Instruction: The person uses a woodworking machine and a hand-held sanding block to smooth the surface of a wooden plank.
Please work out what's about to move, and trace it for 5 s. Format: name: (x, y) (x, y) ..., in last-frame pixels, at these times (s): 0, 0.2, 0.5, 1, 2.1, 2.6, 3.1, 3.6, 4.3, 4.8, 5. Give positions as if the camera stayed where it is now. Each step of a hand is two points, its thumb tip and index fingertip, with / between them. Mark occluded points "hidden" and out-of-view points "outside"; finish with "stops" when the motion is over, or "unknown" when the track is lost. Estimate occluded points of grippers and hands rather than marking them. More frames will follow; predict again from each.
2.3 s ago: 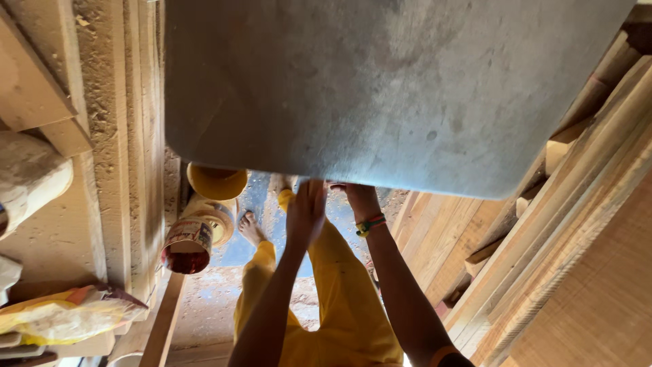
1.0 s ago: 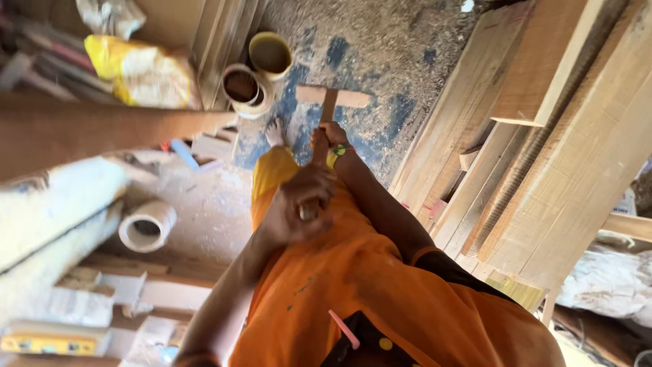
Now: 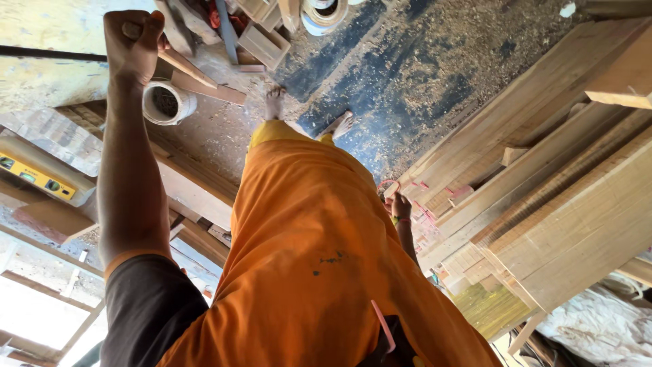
T-shaped wooden support stick: (183, 66) (174, 62) (154, 34) (160, 19) stops
left hand: (159, 21)/(165, 46) (130, 17)/(137, 38) outside outside (288, 88)/(281, 80) (381, 105)/(376, 93) (391, 93)/(382, 82) (475, 21)/(465, 14) (466, 26)/(454, 22) (473, 33)/(461, 27) (457, 38)/(445, 33)
right hand: (398, 187)/(391, 190) (380, 162)/(377, 162) (365, 162)/(365, 158) (354, 188)/(352, 188) (369, 200)/(369, 199) (447, 195)/(442, 193) (450, 188)/(443, 188) (513, 147)/(507, 146) (499, 157)/(490, 157) (504, 151)/(495, 150) (497, 159)/(488, 159)

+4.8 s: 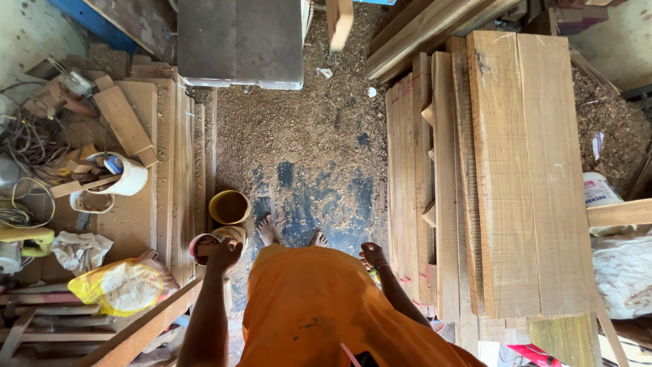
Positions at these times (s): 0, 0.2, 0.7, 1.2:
left hand: (244, 241)/(240, 239) (240, 254)/(235, 253) (247, 253)/(242, 251) (244, 262)/(239, 260)

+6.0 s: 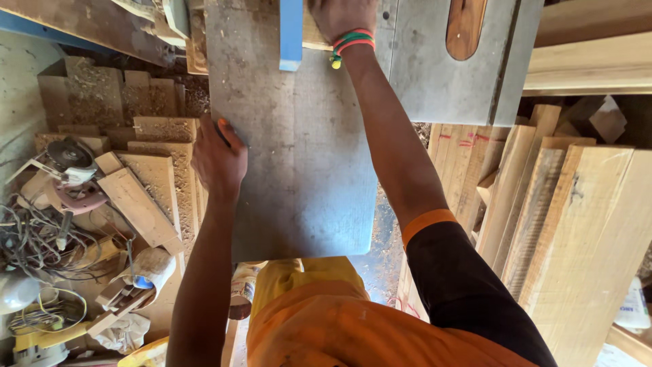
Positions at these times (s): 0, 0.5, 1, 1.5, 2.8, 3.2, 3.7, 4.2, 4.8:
long wooden plank: (318, 29) (319, 63) (320, 101) (321, 141) (313, 252) (310, 285) (306, 326) outside outside
left hand: (224, 120)/(214, 118) (226, 109)/(220, 114) (219, 115)/(189, 94) (247, 135)/(238, 118) (303, 268)/(299, 248) (300, 306)/(294, 289) (298, 347)/(288, 330) outside outside

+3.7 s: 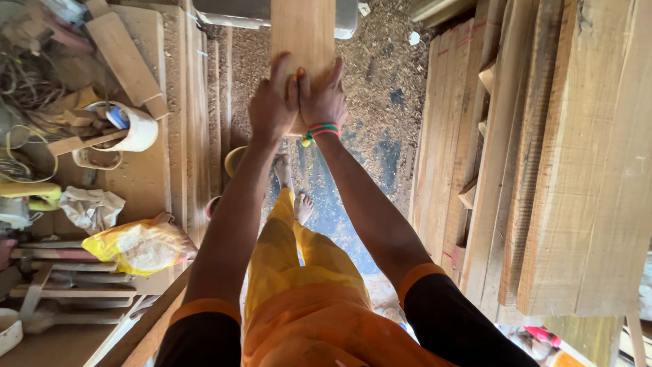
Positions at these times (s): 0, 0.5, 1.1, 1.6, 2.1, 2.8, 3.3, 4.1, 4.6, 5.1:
long wooden plank: (303, 51) (301, 90) (296, 153) (292, 189) (292, 223) (302, 297) (303, 347) outside outside outside
left hand: (294, 74)/(284, 52) (293, 139)/(284, 115) (287, 218)/(276, 195) (286, 274)/(276, 251) (287, 313)/(277, 288) outside/(285, 356) outside outside outside outside
right hand: (302, 70)/(341, 55) (299, 131)/(337, 117) (295, 201)/(332, 185) (293, 257)/(328, 239) (294, 293)/(328, 273) (297, 354)/(330, 332) outside outside outside outside

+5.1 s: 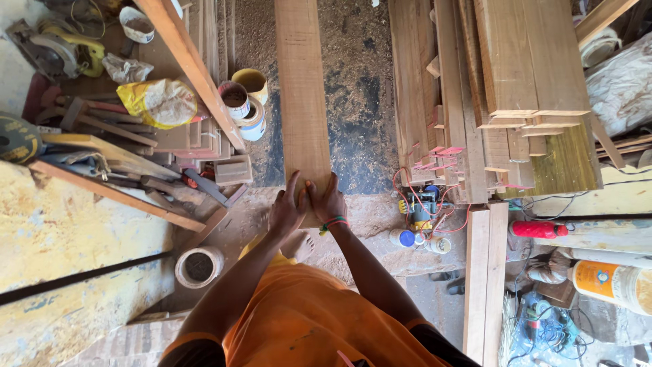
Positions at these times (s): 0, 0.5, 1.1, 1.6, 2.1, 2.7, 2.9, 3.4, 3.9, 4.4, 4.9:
long wooden plank: (303, 108) (297, 126) (293, 141) (297, 150) (297, 151) (307, 171) (316, 160) (337, 24) outside stops
left hand: (305, 193)/(296, 171) (291, 231)/(295, 203) (285, 253)/(293, 227) (286, 258)/(294, 233) (286, 260)/(294, 235) (285, 295)/(299, 275) (285, 279)/(299, 257) (249, 191)/(252, 177) (197, 162)/(191, 164) (257, 86)/(251, 89) (287, 40)/(280, 46)
right hand: (309, 183)/(330, 173) (308, 215)/(329, 202) (306, 238)/(327, 224) (307, 244)/(328, 230) (305, 245)/(327, 232) (309, 287)/(334, 271) (313, 266)/(336, 251) (361, 94)/(363, 98) (350, 47)/(347, 54) (358, 117)/(360, 129) (369, 61)/(368, 67)

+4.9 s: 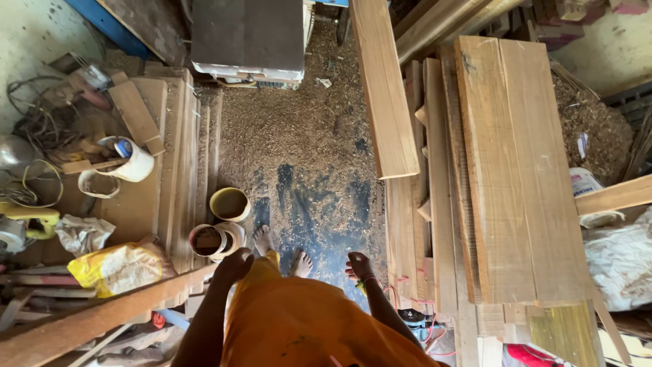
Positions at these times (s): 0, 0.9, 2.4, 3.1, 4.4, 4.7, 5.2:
left hand: (255, 251)/(249, 245) (216, 210)/(212, 208) (246, 235)/(241, 235) (237, 237)/(233, 236) (244, 238)/(239, 238) stops
right hand: (346, 250)/(345, 249) (342, 227)/(342, 227) (353, 232)/(353, 234) (356, 233)/(355, 234) (350, 230)/(350, 232) stops

